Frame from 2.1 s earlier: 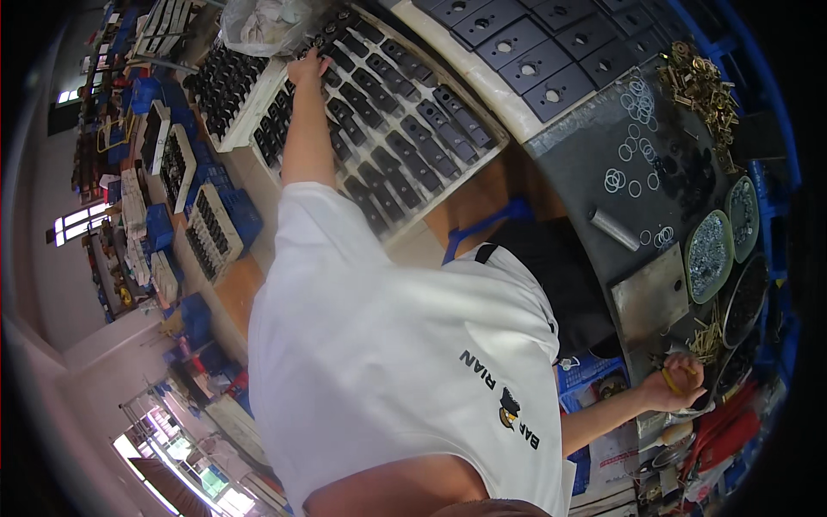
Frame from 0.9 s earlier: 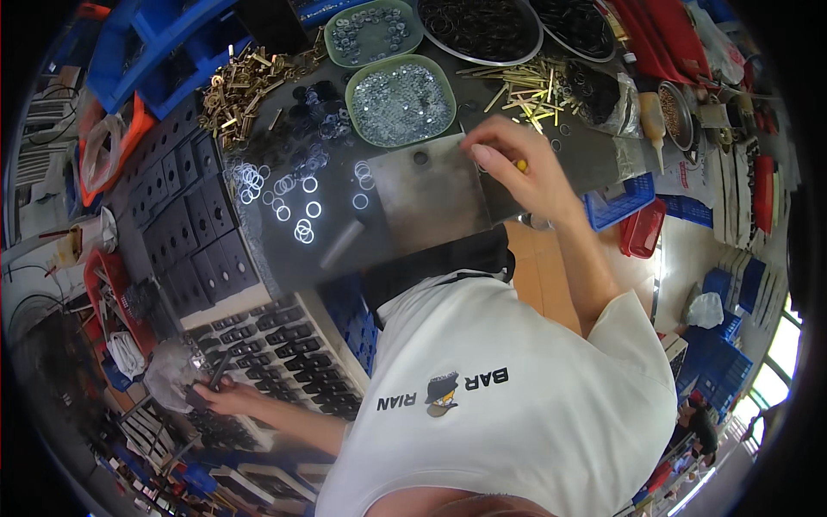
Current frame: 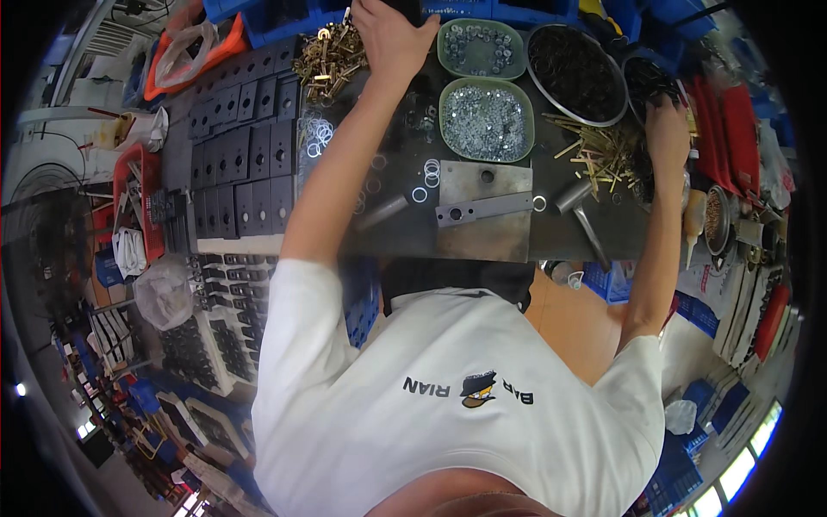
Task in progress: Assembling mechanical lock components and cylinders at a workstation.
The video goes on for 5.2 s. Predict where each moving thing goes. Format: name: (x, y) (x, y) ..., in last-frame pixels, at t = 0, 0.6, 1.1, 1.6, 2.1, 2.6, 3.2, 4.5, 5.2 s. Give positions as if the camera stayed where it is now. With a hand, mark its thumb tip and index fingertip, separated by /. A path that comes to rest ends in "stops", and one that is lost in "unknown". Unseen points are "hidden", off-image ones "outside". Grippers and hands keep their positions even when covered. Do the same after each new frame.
dark gray lock handle: (485, 208) (485, 208) (448, 217) (449, 221) (454, 217) (479, 218) (479, 218) (488, 222) (488, 219)
yellow-handled pliers: (557, 219) (548, 223) (479, 246) (485, 251) (493, 226) (537, 226) (541, 166) hidden (578, 248)
left hand: (430, 19)/outside (419, 7)/outside (448, 234)/(449, 193) (457, 229)/(461, 199) (460, 230)/(459, 185) (425, 217)/(444, 186) (384, 151)/(381, 142) (458, 228)/(460, 193) (452, 230)/(457, 197)
right hand: (651, 100)/(659, 99) (518, 216)/(523, 194) (461, 232)/(463, 220) (463, 231)/(465, 220) (462, 222)/(464, 205) (505, 231)/(506, 204) (517, 156)/(516, 144) (483, 49)/(483, 48) (560, 240)/(568, 222)

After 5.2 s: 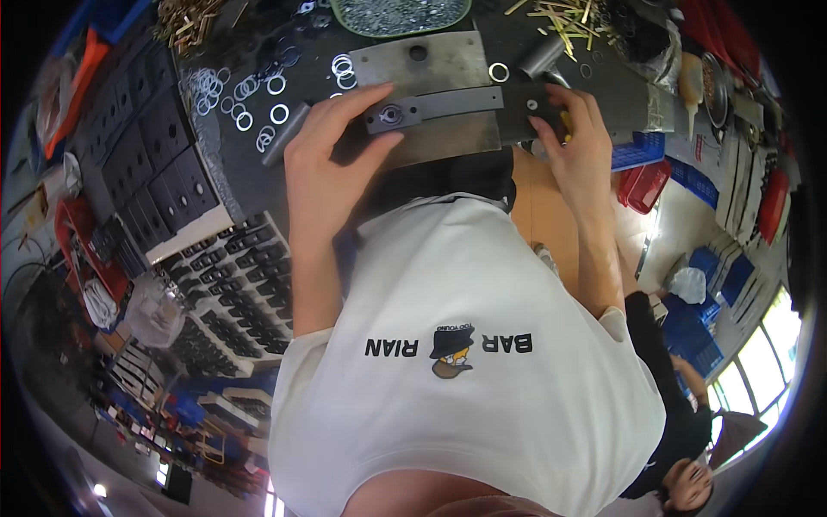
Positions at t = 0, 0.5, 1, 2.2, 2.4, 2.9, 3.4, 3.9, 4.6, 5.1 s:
dark gray lock handle: (434, 106) (435, 119) (449, 116) (449, 116) (439, 115) (438, 113) (426, 133) (417, 121) stops
yellow-handled pliers: (566, 123) (485, 140) (481, 26) (510, 78) (498, 126) (496, 135) (564, 65) hidden hidden (584, 123)
small silver slotted disc: (532, 105) (427, 118) (424, 118) (424, 118) (426, 117) (422, 102) (409, 86) stops
left hand: (392, 134)/(385, 89) (423, 137)/(408, 78) (371, 58)/(384, 28) (377, 57)/(366, 43) (400, 127)/(395, 111) (443, 134)/(415, 95) (402, 119)/(405, 69) (352, 133)/(341, 103) (173, 212)/(153, 219) (168, 244)/(171, 218)
right hand: (541, 116)/(546, 93) (444, 128)/(448, 108) (438, 28)/(437, 10) (464, 68)/(464, 51) (457, 121)/(457, 108) (460, 129)/(445, 110) (536, 45)/(524, 39) outside (536, 123)/(533, 113) (628, 107)/(581, 86)

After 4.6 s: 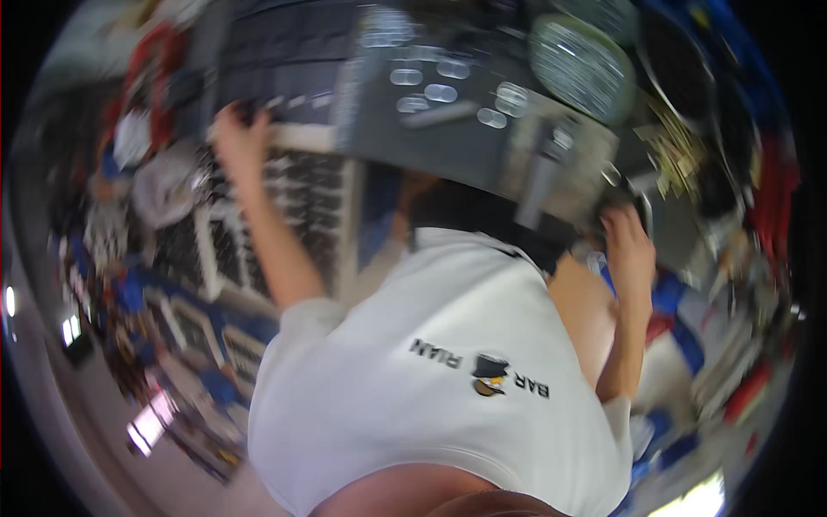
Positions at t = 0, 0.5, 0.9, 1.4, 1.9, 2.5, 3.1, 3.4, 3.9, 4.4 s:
yellow-handled pliers: hidden (652, 235) (649, 288) (567, 266) (639, 189) (605, 134) (684, 180) (694, 185) (673, 142) (638, 55)
dark rectangular lock plate: (242, 116) (257, 107) (537, 174) (578, 218) (567, 157) (563, 131) (564, 144) stops
thin brass strip: hidden hidden hidden hidden hidden hidden hidden (672, 176) (645, 109) hidden
black ring spring: hidden (609, 207) (619, 215) (568, 238) hidden hidden hidden hidden hidden hidden
left hand: (260, 112)/(234, 105) (248, 132)/(261, 114) (522, 218)/(523, 112) (550, 238)/(585, 175) (566, 189)/(566, 111) (568, 168)/(561, 84) (566, 173)/(552, 92) (575, 73)/(580, 60) (591, 80)/(589, 73) (599, 46)/(590, 35)
right hand: (610, 219)/(612, 211) (686, 237)/(662, 208) (690, 358)/(641, 331) (529, 380)/(550, 358) (631, 182)/(616, 162) (575, 113)/(581, 111) (671, 166)/(678, 169) (681, 165)/(686, 168) (651, 126)/(653, 123) (608, 28)/(602, 32)

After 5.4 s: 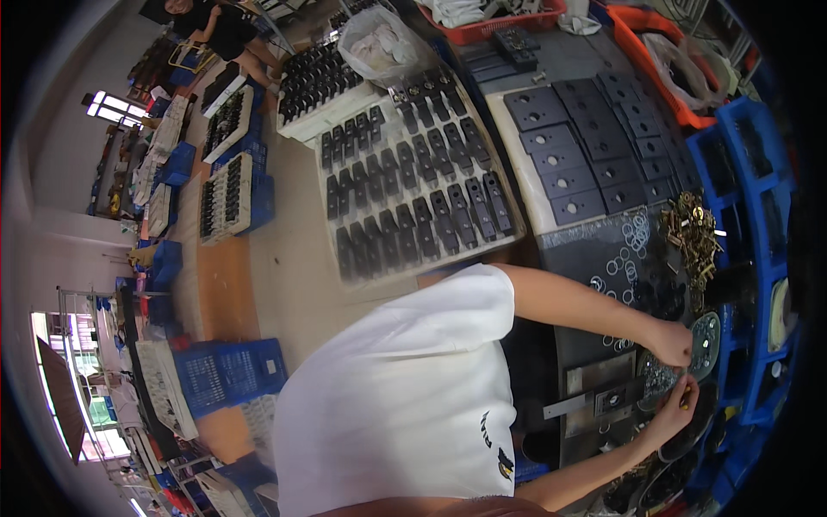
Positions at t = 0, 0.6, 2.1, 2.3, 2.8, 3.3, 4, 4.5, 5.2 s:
yellow-handled pliers: (686, 399) (660, 431) (632, 477) (621, 478) (617, 462) (594, 433) (600, 431) stops
thin brass strip: hidden hidden (634, 438) (628, 441) (627, 424) (616, 397) (615, 398) hidden hidden
brass square spindle: hidden hidden hidden hidden hidden (652, 377) (629, 388) (630, 410) (622, 402)
left hand: (682, 362)/(672, 369) (681, 367)/(685, 363) (641, 382)/(651, 375) (681, 269)/(683, 261) (700, 204)/(703, 197) (638, 363)/(654, 357) (612, 386)/(628, 381) (613, 397)/(629, 397) (605, 404)/(643, 371)
right hand: (690, 377)/(687, 377) (670, 399)/(674, 388) (653, 450)/(651, 443) (641, 453)/(638, 445) (628, 438)/(631, 432) (613, 408)/(620, 406) stops

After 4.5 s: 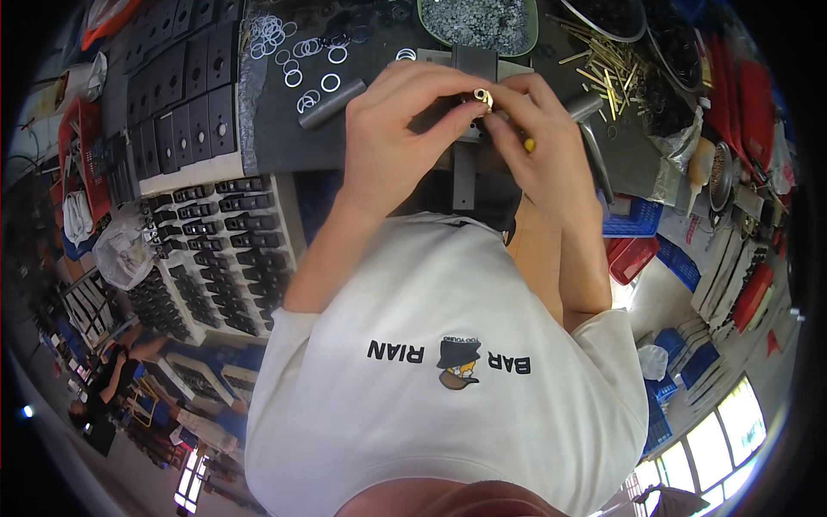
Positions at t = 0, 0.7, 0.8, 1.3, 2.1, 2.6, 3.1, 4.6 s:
yellow-handled pliers: (526, 141) (520, 134) (520, 131) (523, 127) (600, 149) (647, 167) (589, 139) (621, 147)
dark rectangular lock plate: (474, 78) (475, 89) (474, 89) (475, 88) (475, 91) (475, 103) stops
steel cylindrical punch: (331, 103) (331, 103) (331, 103) (331, 103) (331, 103) (331, 103) (379, 51) (492, 82)
steel hammer: (585, 119) (585, 119) (585, 119) (585, 119) (585, 119) (585, 119) (585, 119) (551, 80)
left hand: (467, 109)/(474, 84) (482, 119)/(457, 41) (482, 119)/(458, 42) (480, 118)/(471, 60) (481, 121)/(457, 47) (379, 104)/(374, 71) (418, 81)/(398, 24) (479, 113)/(490, 66)
right hand: (489, 118)/(484, 91) (491, 114)/(488, 97) (490, 112)/(487, 96) (491, 114)/(490, 90) (714, 65)/(636, 69) (640, 134)/(615, 148) (588, 139)/(592, 89) (545, 106)/(528, 28)

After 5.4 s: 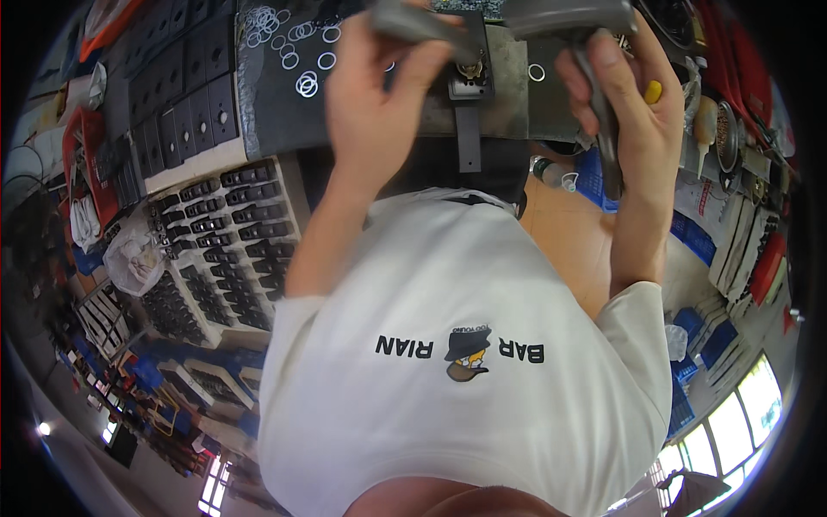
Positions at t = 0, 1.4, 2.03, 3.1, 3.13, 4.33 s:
dark gray lock handle: (468, 129) (448, 148) (484, 146) stops
yellow-handled pliers: (651, 90) (581, 99) (574, 134) (603, 134) (603, 134) (543, 47)
dark rectangular lock plate: (470, 67) (455, 63) (463, 66) (480, 62) (479, 62) (486, 61)
steel cylindrical punch: (420, 28) (366, 115) stops
steel hammer: (578, 39) (590, 70) (590, 70) (590, 70) (590, 70) hidden
brass square spindle: (470, 69) (457, 35) (465, 41) (483, 73) (482, 73) (489, 70)
left hand: (442, 43)/(421, 10) (474, 75)/(416, 33) (485, 84)/(422, 41) (479, 85)/(456, 13) (479, 86)/(456, 14) (483, 91)/(457, 11)
right hand: (612, 27)/outside (553, 94)/(557, 87) (559, 114)/(558, 106) (649, 155)/(622, 105) (648, 155)/(622, 106) (596, 64)/(531, 48)

